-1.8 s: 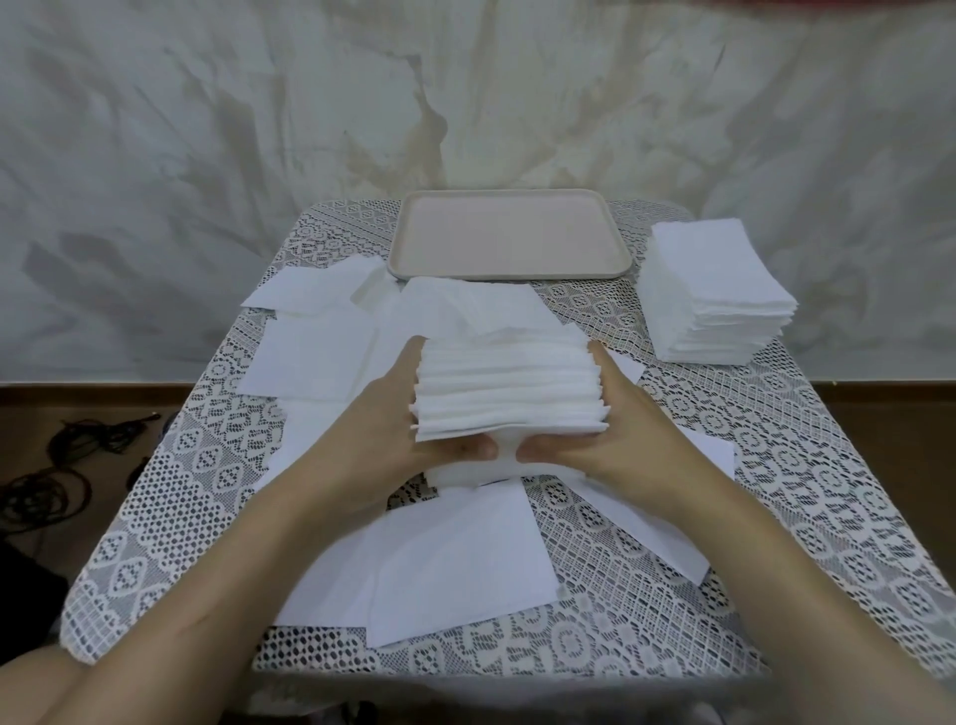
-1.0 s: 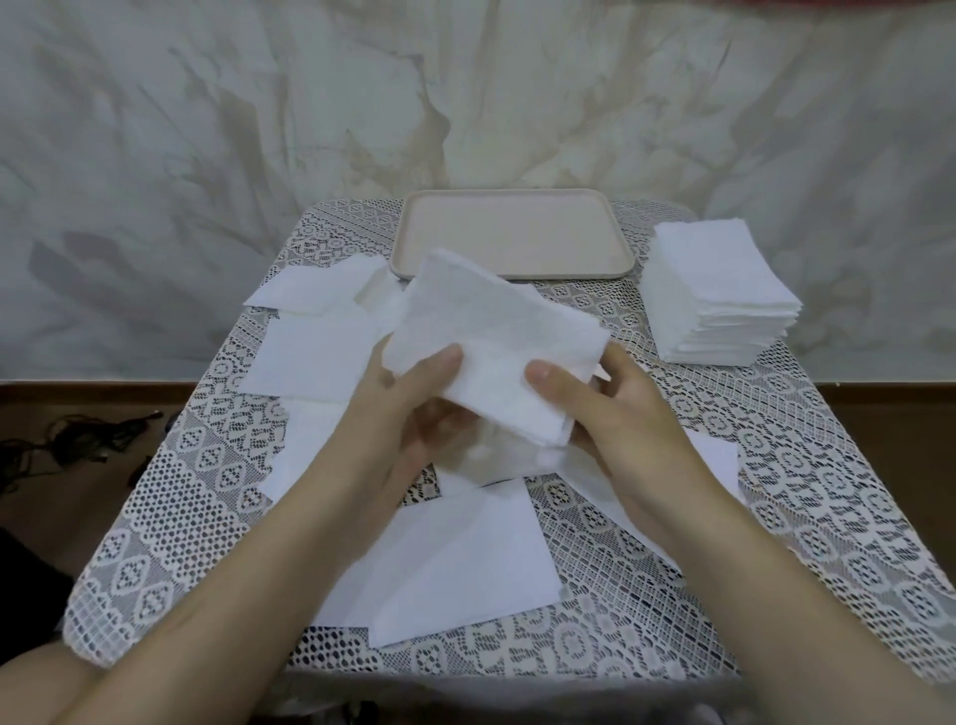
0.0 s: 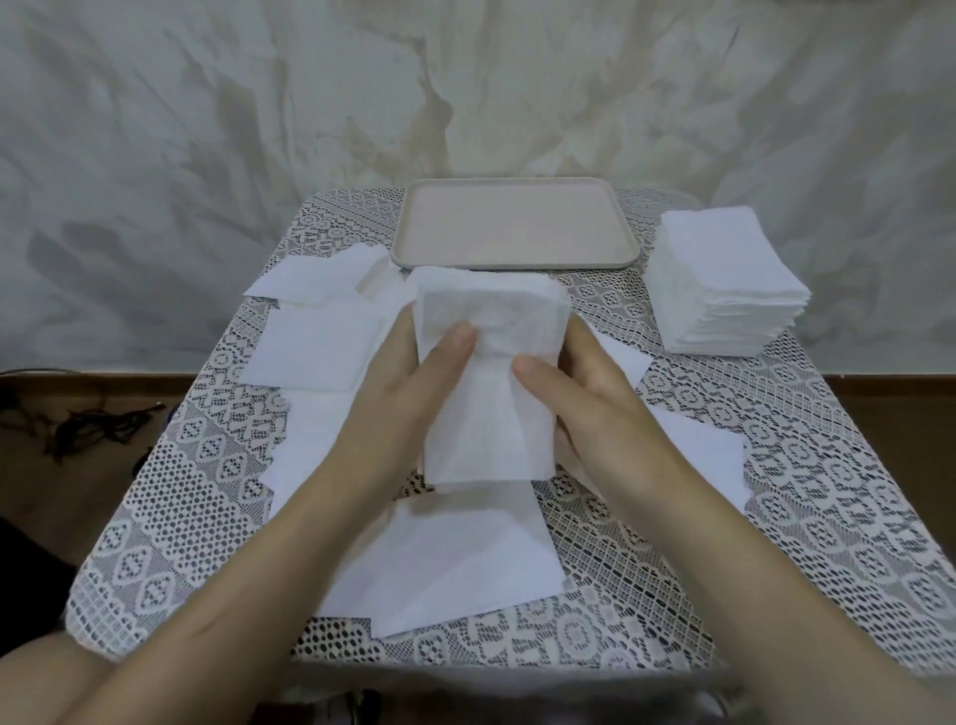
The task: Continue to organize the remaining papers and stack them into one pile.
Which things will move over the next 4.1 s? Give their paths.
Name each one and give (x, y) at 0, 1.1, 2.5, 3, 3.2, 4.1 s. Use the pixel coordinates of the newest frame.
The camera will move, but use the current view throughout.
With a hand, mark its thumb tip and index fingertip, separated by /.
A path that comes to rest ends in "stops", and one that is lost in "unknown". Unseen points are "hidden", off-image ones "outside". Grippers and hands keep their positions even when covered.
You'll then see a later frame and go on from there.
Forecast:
hand-sized stack of white napkins: (490, 381) (493, 399) (506, 373) (508, 382) (504, 382) (502, 411)
left hand: (468, 325)/(476, 302) (475, 338)/(479, 318) (495, 413)/(469, 336) (497, 427)/(469, 349) (495, 407)/(469, 344) (479, 351)/(489, 329)
right hand: (514, 363)/(510, 311) (520, 350)/(513, 366) (515, 400)/(544, 314) (511, 402)/(540, 329) (514, 408)/(539, 337) (521, 336)/(506, 341)

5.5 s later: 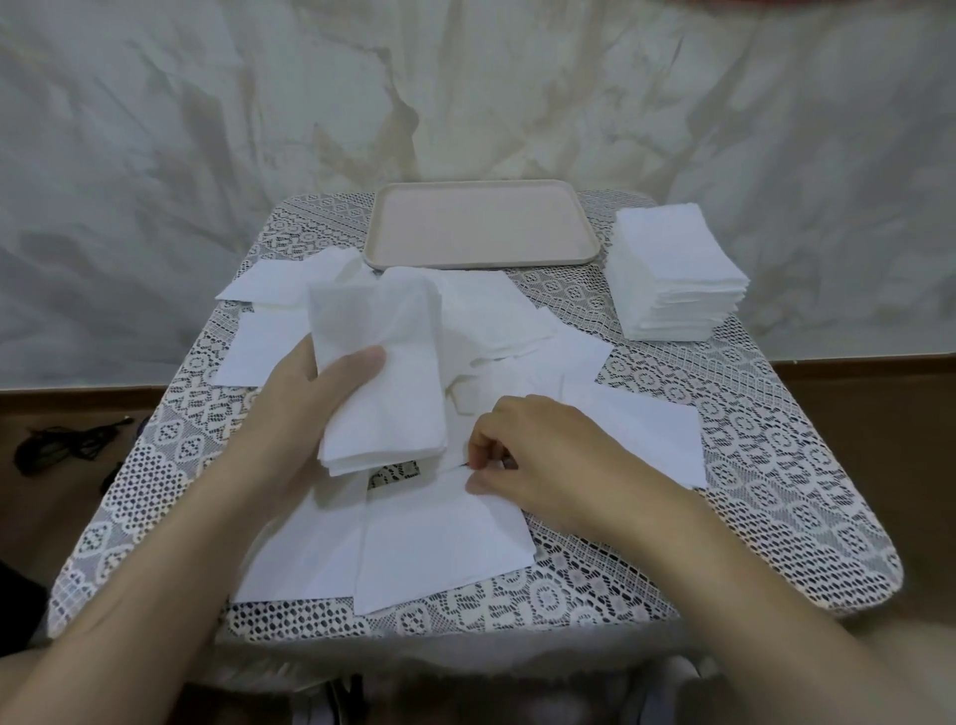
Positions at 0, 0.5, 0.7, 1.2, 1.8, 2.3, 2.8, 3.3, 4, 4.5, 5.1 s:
hand-sized stack of white napkins: (381, 374) (380, 356) (388, 358) (358, 342) (384, 356) (385, 355) (390, 359) (400, 363) (392, 356) (391, 355) (403, 364)
white paper napkin: (441, 538) (519, 440) (547, 445) (539, 388) (526, 396) (538, 391) (533, 388) (600, 391) (554, 363) (562, 384) (570, 348)
white paper napkin: (645, 426) hidden hidden hidden hidden hidden hidden (639, 449) (530, 404) (519, 406) (501, 367)
left hand: (373, 350)/(379, 333) (375, 335)/(387, 319) (383, 338)/(394, 324) (356, 323)/(373, 307) (380, 337)/(391, 319) (382, 337)/(395, 321) (387, 341)/(392, 313) (397, 343)/(403, 316) (390, 336)/(396, 312) (377, 325)/(396, 322) (383, 336)/(398, 318)
right hand: (462, 475)/(470, 466) (542, 380)/(553, 384) (568, 389)/(570, 381) (554, 345)/(555, 342) (536, 371)/(555, 375) (574, 366)/(586, 375) (534, 391)/(582, 388) (616, 393)/(609, 384) (550, 364)/(542, 355) (542, 386)/(546, 383) (557, 349)/(552, 337)

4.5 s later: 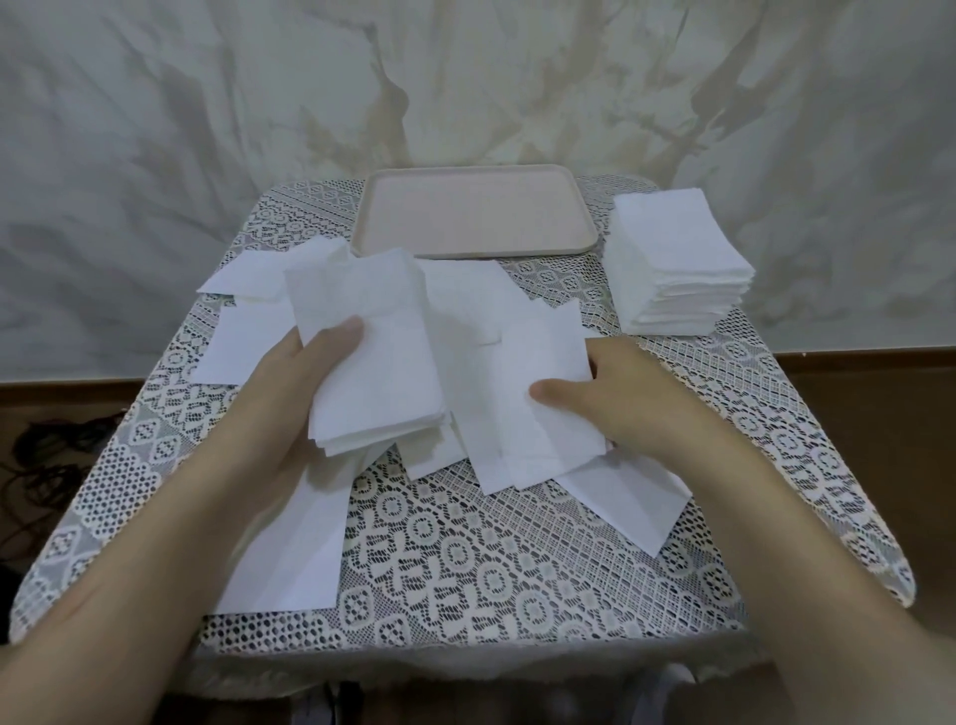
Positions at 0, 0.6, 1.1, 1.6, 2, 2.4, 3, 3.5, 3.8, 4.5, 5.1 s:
hand-sized stack of white napkins: (370, 353) (383, 363) (388, 365) (393, 376) (403, 384) (428, 387) (435, 386) (449, 381) (452, 384) (407, 346) (476, 394)
white paper napkin: (550, 386) (564, 349) (572, 292) (484, 341) (519, 344) (484, 352) (478, 357) (466, 367) (457, 378) hidden hidden
white paper napkin: (500, 411) (490, 371) (472, 315) (416, 367) (445, 371) hidden hidden hidden hidden hidden hidden
left hand: (354, 321)/(377, 317) (361, 332)/(379, 313) (372, 324)/(375, 305) (381, 325)/(388, 309) (407, 331)/(406, 310) (418, 337)/(422, 315) (410, 337)/(423, 319) (406, 329)/(423, 314) (430, 347)/(425, 318) (364, 313)/(395, 296) (480, 451)/(443, 343)
right hand: (533, 385)/(538, 381) (548, 346)/(543, 333) (546, 307)/(535, 303) (461, 345)/(461, 337) (521, 321)/(509, 312) (494, 333)/(486, 316) (498, 343)/(487, 341) (505, 323)/(517, 344) (470, 329)/(497, 342) (468, 392)/(467, 349) (498, 431)/(528, 318)

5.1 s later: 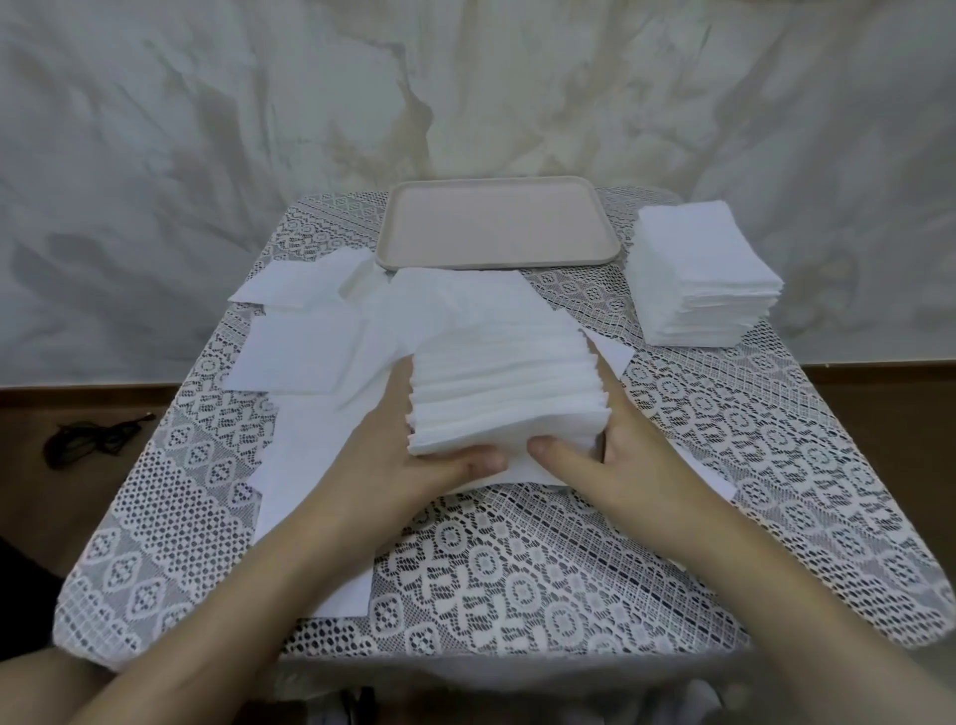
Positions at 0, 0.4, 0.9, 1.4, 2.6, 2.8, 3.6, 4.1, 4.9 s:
hand-sized stack of white napkins: (505, 404) (503, 422) (507, 427) (507, 433) (474, 427) (475, 430) (466, 405) (420, 383) (418, 380)
white paper napkin: (702, 478) (702, 478) (702, 478) (702, 478) (702, 478) (702, 478) (702, 478) (645, 489) (613, 395)
left hand: (509, 461)/(472, 353) (495, 480)/(456, 386) (498, 489)/(480, 379) (506, 486)/(477, 388) (474, 377)/(459, 336) (475, 363)/(482, 335) (477, 385)/(473, 363) (417, 360)/(422, 343) (416, 359)/(425, 344)
right hand: (527, 441)/(556, 328) (526, 481)/(553, 336) (523, 502)/(526, 391) (524, 493)/(531, 395) (507, 339)/(471, 351) (510, 338)/(484, 343) (491, 375)/(495, 377) (603, 426)/(613, 407) (615, 333)/(619, 343)

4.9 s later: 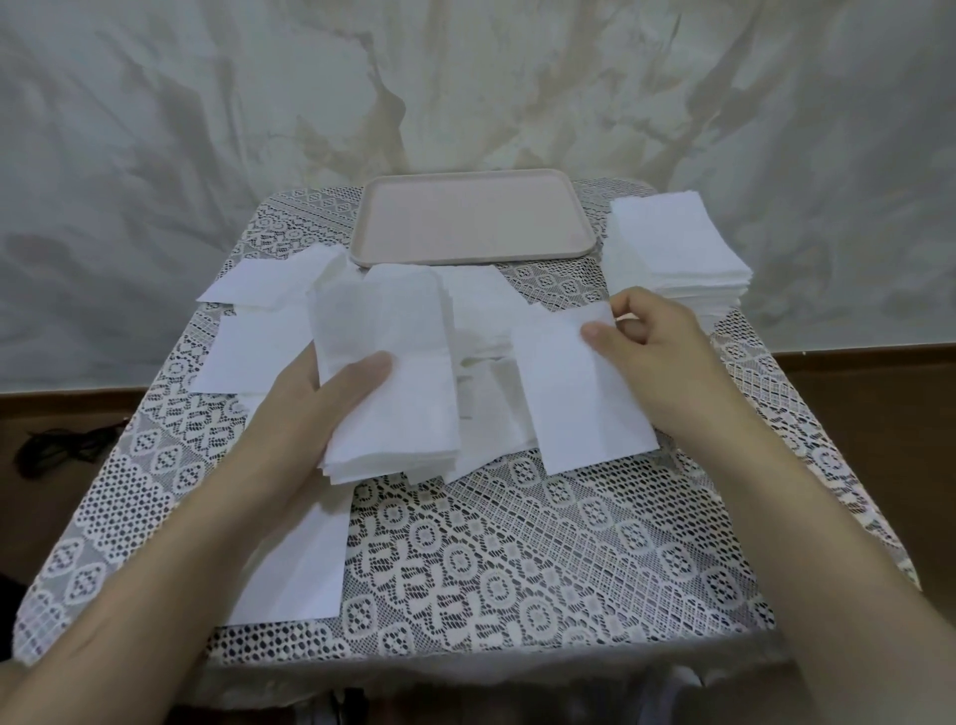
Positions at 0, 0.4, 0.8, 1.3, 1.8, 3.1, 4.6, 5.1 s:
hand-sized stack of white napkins: (388, 378) (388, 379) (390, 379) (406, 388) (434, 398) (437, 384) (491, 439) (489, 440)
white paper napkin: (583, 389) (555, 428) (584, 370) (545, 346) (476, 353) (425, 374) hidden hidden
white paper napkin: (493, 411) (493, 411) (515, 398) (485, 434) (448, 434) hidden hidden hidden
left hand: (385, 357)/(395, 341) (383, 358)/(393, 340) (388, 359)/(402, 348) (421, 361)/(410, 343) (420, 353)/(427, 325) (414, 359)/(408, 319) (463, 495)/(397, 317) (480, 499)/(441, 390)
right hand: (587, 325)/(592, 336) (529, 394)/(554, 398) (590, 345)/(577, 332) (538, 339)/(518, 339) (461, 321)/(472, 330) (450, 362)/(491, 369) (506, 500)/(527, 381) (503, 506)/(527, 376)

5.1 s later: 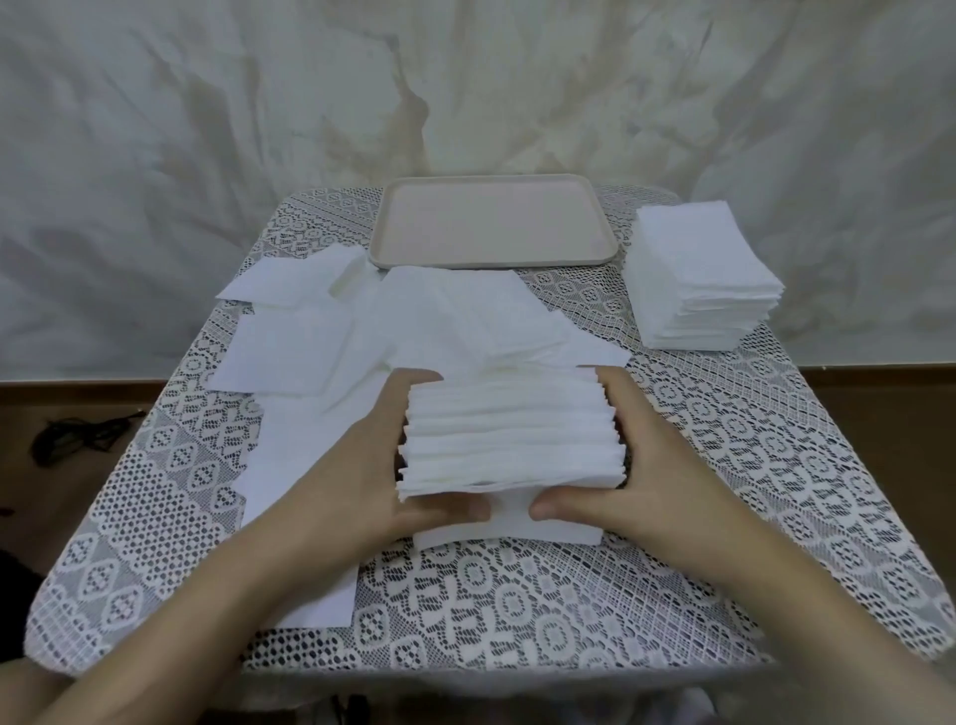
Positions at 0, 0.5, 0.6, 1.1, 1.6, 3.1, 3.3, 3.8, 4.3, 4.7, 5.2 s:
hand-sized stack of white napkins: (511, 451) (490, 397) (486, 401) (486, 482) (471, 446) (351, 361) (357, 364) (356, 368) (379, 364) (383, 370) (402, 364)
loose bunch of white napkins: (481, 317) (481, 317) (481, 317) (481, 317) (481, 317) (481, 317) (466, 328) (457, 303) (516, 373) (533, 393) (544, 385)
left hand: (501, 513)/(462, 399) (452, 400)/(429, 328) (441, 396)/(434, 334) (447, 444)/(470, 378) (431, 359)/(448, 334) (349, 342)/(358, 327) (356, 345)/(361, 330) (351, 344)/(357, 327) (375, 342)/(386, 331) (388, 351)/(394, 337) (405, 343)/(411, 336)
right hand: (523, 520)/(551, 387) (522, 417)/(557, 329) (502, 420)/(561, 291) (488, 447)/(481, 372) (468, 396)/(469, 379) (511, 367)/(496, 358) (483, 368)/(464, 307) (464, 364)/(443, 333) (543, 404)/(514, 382) (583, 433)/(538, 389) (578, 358)/(596, 353)

